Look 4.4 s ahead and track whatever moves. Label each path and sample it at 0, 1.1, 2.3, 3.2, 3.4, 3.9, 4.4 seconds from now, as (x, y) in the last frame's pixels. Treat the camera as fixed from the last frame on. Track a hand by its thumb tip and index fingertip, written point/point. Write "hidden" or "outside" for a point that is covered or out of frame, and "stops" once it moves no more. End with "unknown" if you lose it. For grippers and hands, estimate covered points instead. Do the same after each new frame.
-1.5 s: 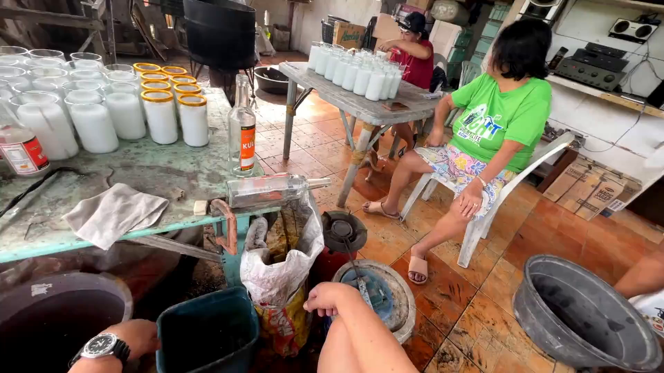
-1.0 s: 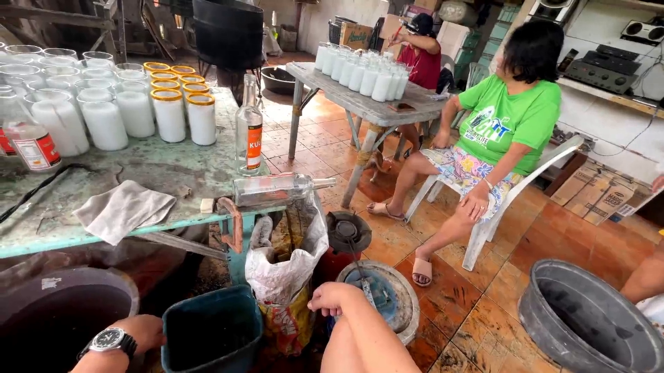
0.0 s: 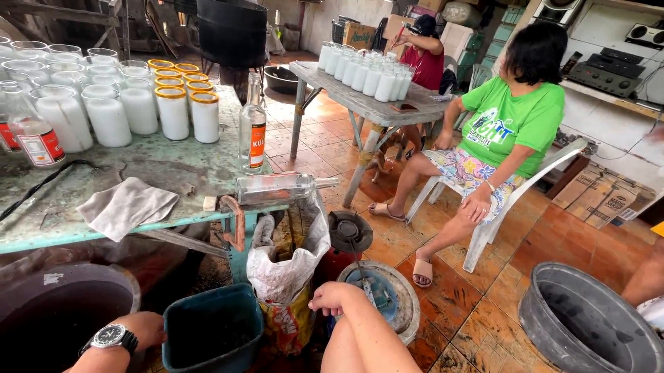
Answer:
left hand: (165, 338)/(158, 343) (169, 330)/(150, 337) (169, 331)/(150, 338) (168, 331)/(151, 336) (169, 331)/(152, 336) (170, 336)/(159, 341) (186, 329)/(177, 335)

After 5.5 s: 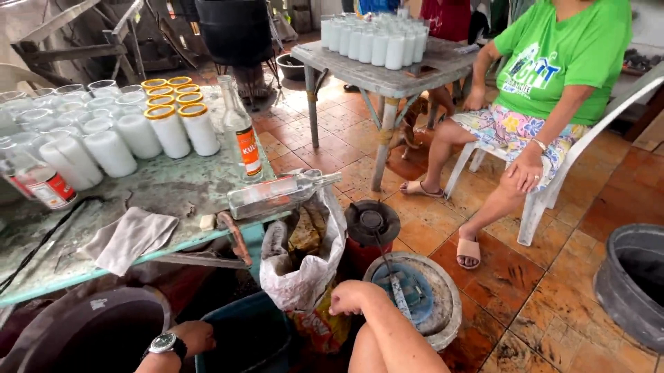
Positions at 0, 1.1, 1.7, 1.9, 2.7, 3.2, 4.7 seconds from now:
left hand: (215, 343)/(202, 346) (190, 355)/(178, 362) (178, 365)/(176, 364) (168, 366)/(168, 372) (181, 362)/(176, 371) stops
right hand: (329, 313)/(344, 316) (322, 316)/(331, 320) (321, 315)/(335, 317) (316, 317)/(331, 322) (319, 317)/(331, 320) stops

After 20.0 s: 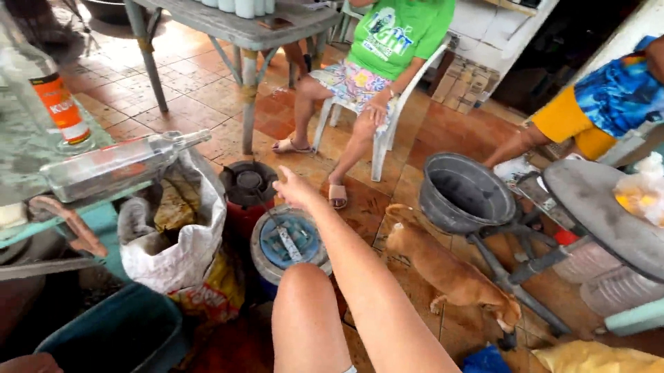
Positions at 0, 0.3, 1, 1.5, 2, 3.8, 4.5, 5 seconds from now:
right hand: (276, 185)/(280, 171) (270, 204)/(268, 209) (253, 252)/(256, 251) (254, 288)/(254, 274) (253, 287)/(259, 275) (253, 282)/(256, 268) (258, 280)/(262, 270) (256, 277)/(258, 271)

